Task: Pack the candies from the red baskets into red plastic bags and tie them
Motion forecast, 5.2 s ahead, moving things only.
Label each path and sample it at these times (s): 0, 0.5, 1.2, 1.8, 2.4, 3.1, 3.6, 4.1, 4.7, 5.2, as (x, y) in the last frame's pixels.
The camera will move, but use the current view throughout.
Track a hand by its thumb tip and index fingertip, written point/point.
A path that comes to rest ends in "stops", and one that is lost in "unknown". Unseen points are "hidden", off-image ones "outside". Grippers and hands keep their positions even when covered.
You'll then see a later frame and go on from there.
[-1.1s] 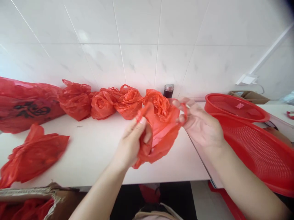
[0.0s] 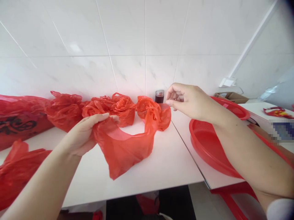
red plastic bag: (126, 147) (122, 156) (134, 155) (133, 148) (139, 158) (133, 160) (133, 154) (131, 153) (139, 150) (91, 161)
left hand: (110, 115)/(116, 118) (106, 117)/(110, 122) (130, 122)/(131, 132) (129, 139)/(133, 139) (130, 141)/(137, 130) (119, 148)/(123, 151) (120, 147)/(122, 146) (112, 155)/(114, 162) (135, 143)/(135, 139) unknown
right hand: (167, 104)/(165, 102) (136, 117)/(139, 116) (129, 122)/(125, 122) (136, 122)/(129, 122) (145, 127)/(141, 127) (139, 139)/(137, 140) (142, 136)/(142, 136) (149, 131)/(147, 132) (149, 129)/(147, 130) (146, 133)/(146, 133)

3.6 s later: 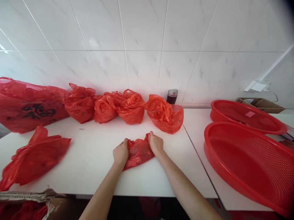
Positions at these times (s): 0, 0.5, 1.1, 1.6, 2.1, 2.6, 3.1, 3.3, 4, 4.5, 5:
red plastic bag: (139, 153) (138, 152) (146, 151) (98, 154) (47, 158) (45, 155) (39, 147) stops
red plastic bag: hidden hidden hidden hidden hidden hidden hidden (168, 104) (137, 157) (163, 140) (144, 149)
left hand: (127, 144)/(129, 143) (119, 152)/(120, 158) (143, 142)/(142, 139) unknown
right hand: (150, 135)/(150, 136) (158, 132)/(155, 132) (159, 130)/(156, 131) (154, 133)/(154, 133) (152, 134)/(153, 134) (155, 126)/(155, 127) (172, 108)/(173, 110) (185, 94)/(183, 94) (156, 140)/(157, 146) (175, 136)/(176, 143) (152, 153)/(157, 170)

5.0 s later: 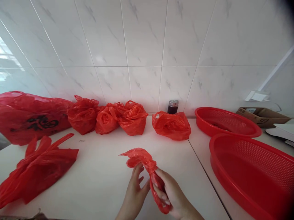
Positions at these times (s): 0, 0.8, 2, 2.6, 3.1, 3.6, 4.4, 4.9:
red plastic bag: (146, 165) (155, 165) (146, 172) hidden hidden (160, 196) (151, 182) (150, 180)
handful of wrapped candies: hidden hidden (211, 151) (212, 161) (200, 156) (189, 152) (157, 182) (157, 182)
red plastic basket: (227, 123) (227, 123) (227, 123) (227, 123) (227, 123) (224, 163) (225, 170) (225, 170)
left hand: (150, 177)/(146, 162) (127, 165)/(130, 162) (126, 177)/(130, 166) unknown
right hand: (155, 170)/(161, 191) (175, 162)/(174, 156) (171, 185)/(159, 159) (205, 145)/(205, 138) unknown

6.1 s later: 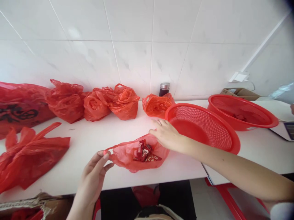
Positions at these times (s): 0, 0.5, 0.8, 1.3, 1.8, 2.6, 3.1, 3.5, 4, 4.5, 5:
red plastic bag: (138, 154) (137, 149) (132, 144) (132, 153) (135, 150) (119, 142) (126, 145) (130, 153) (139, 150) (136, 150) (135, 147)
left hand: (110, 153)/(109, 155) (85, 134)/(84, 130) (77, 127)/(80, 126) (84, 116)/(92, 120) (143, 117)/(144, 124) (97, 112)/(103, 114) (136, 114)/(136, 122) (132, 119)/(134, 130) (132, 129)/(140, 125) (120, 142)/(126, 143) (126, 134)/(126, 135)
right hand: (159, 137)/(151, 137) (164, 123)/(155, 119) (164, 112)/(156, 107) (159, 110)/(150, 105) (120, 106)/(121, 100) (139, 143)/(136, 139) (142, 131)/(139, 118) (141, 134)/(140, 134) (139, 128)/(135, 129) (154, 122)/(149, 127) (144, 127)/(144, 129)

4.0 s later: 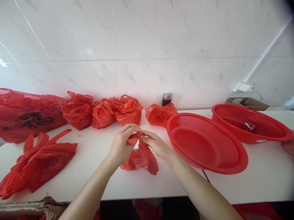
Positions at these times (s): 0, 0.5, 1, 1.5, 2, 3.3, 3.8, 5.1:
red plastic bag: (140, 158) (137, 158) (138, 156) (140, 155) (131, 153) (138, 149) (141, 150) (132, 161)
left hand: (134, 137)/(142, 133) (123, 149)/(128, 151) (129, 141)/(129, 143) (124, 164)/(125, 170) (112, 149)/(122, 146) (126, 150)/(131, 142) (128, 151)/(133, 143) (134, 147)/(130, 155)
right hand: (140, 136)/(137, 137) (156, 131)/(151, 136) (147, 135)/(147, 137) (154, 129)/(152, 133) (146, 121)/(145, 127) (149, 133)/(149, 135) (156, 131)/(153, 132) (138, 140)/(138, 140)

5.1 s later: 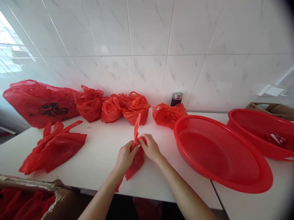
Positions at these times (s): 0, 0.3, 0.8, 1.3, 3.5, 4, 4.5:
red plastic bag: (135, 159) (116, 151) (61, 154) (70, 142) stops
red plastic basket: (266, 133) (266, 133) (266, 133) (266, 133) (223, 169) (218, 149) (218, 149)
red plastic bag: hidden hidden hidden hidden (163, 111) (154, 112) (146, 159)
left hand: (138, 145)/(134, 152) (123, 136)/(121, 142) (72, 136)/(68, 132) (98, 154)/(98, 152) (162, 110)/(162, 107) (150, 119)/(149, 114) (133, 159)/(133, 155)
right hand: (143, 139)/(143, 138) (146, 140)/(148, 145) (144, 143)/(149, 148) (143, 145)/(146, 149) (283, 216)/(282, 210) unknown

